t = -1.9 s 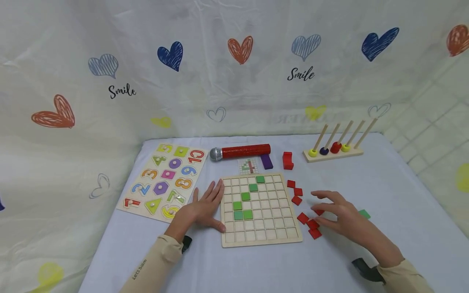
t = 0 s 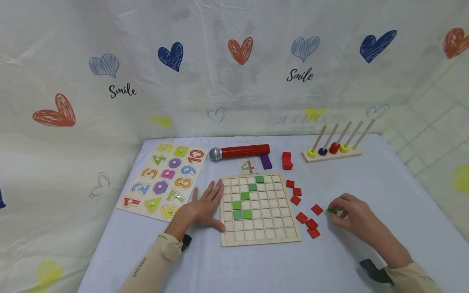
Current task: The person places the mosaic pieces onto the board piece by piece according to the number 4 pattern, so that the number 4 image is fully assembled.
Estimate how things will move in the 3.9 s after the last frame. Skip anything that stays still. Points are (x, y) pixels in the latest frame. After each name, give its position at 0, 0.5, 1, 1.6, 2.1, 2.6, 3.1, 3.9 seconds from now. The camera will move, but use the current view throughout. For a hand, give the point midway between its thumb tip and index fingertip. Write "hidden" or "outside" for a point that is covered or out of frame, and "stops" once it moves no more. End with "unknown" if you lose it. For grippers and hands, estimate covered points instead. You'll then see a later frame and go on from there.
green square tile: (333, 211) (321, 208) (297, 207) (262, 213) (256, 213) stops
right hand: (337, 216) (325, 213) (302, 214) (266, 219) (262, 219) (265, 218) (287, 211) (302, 203)

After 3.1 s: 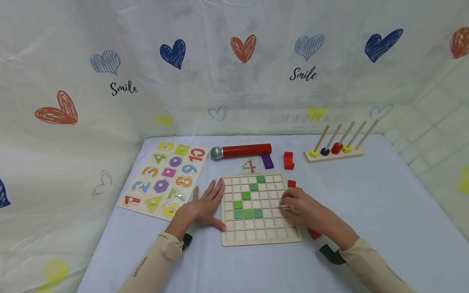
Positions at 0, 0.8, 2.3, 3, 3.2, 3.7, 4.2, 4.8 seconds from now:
red square tile: (297, 199) (297, 199) (264, 188) stops
right hand: (289, 211) (303, 204) (270, 192) (271, 193) (273, 193) (286, 192) (296, 190) (296, 191)

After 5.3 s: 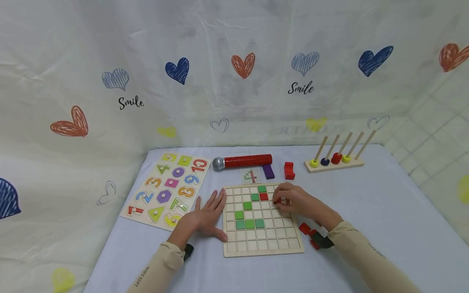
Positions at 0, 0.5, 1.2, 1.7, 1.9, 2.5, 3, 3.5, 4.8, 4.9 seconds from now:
red square tile: (277, 201) (265, 204) stops
red square tile: hidden (302, 199) (302, 199) (302, 200) (302, 200) (301, 201) (303, 201) (297, 204) (267, 212) (267, 212)
right hand: (283, 206) (270, 209) (276, 210) (285, 210) (290, 209) (306, 208) (308, 209) (301, 210) (273, 218) (273, 218)

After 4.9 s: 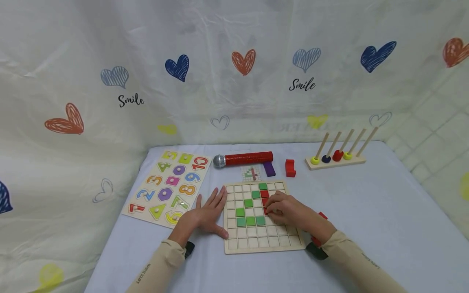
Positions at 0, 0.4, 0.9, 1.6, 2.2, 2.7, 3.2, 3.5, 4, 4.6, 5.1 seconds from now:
red square tile: hidden hidden hidden (305, 224) (304, 220) (291, 220) (272, 219) stops
right hand: (274, 216) (276, 218) (289, 221) (308, 232) (311, 228) (297, 227) (279, 225) (276, 226) (277, 227) (295, 228) (317, 225)

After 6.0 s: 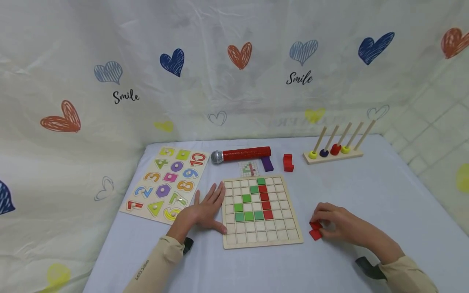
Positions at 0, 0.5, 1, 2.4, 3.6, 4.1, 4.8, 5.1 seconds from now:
red square tile: (316, 225) (307, 219) (284, 222) (270, 224) stops
red square tile: (316, 234) (316, 234) (316, 234) (316, 234) (316, 234) (316, 234) (307, 232) (295, 232)
right hand: (321, 231) (313, 224) (290, 227) (277, 232) (313, 239) (321, 243) (313, 237) (300, 237)

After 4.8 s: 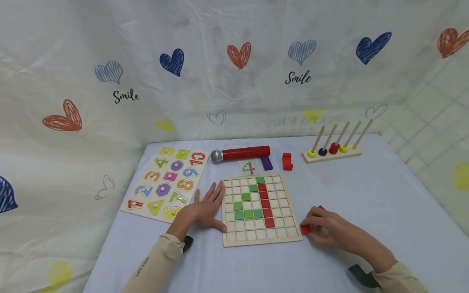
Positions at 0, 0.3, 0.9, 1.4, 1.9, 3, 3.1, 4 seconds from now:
red square tile: (306, 230) (293, 230) (272, 231) stops
right hand: (312, 234) (299, 235) (278, 236) (279, 240) (279, 240) (309, 225) (313, 222) (324, 219)

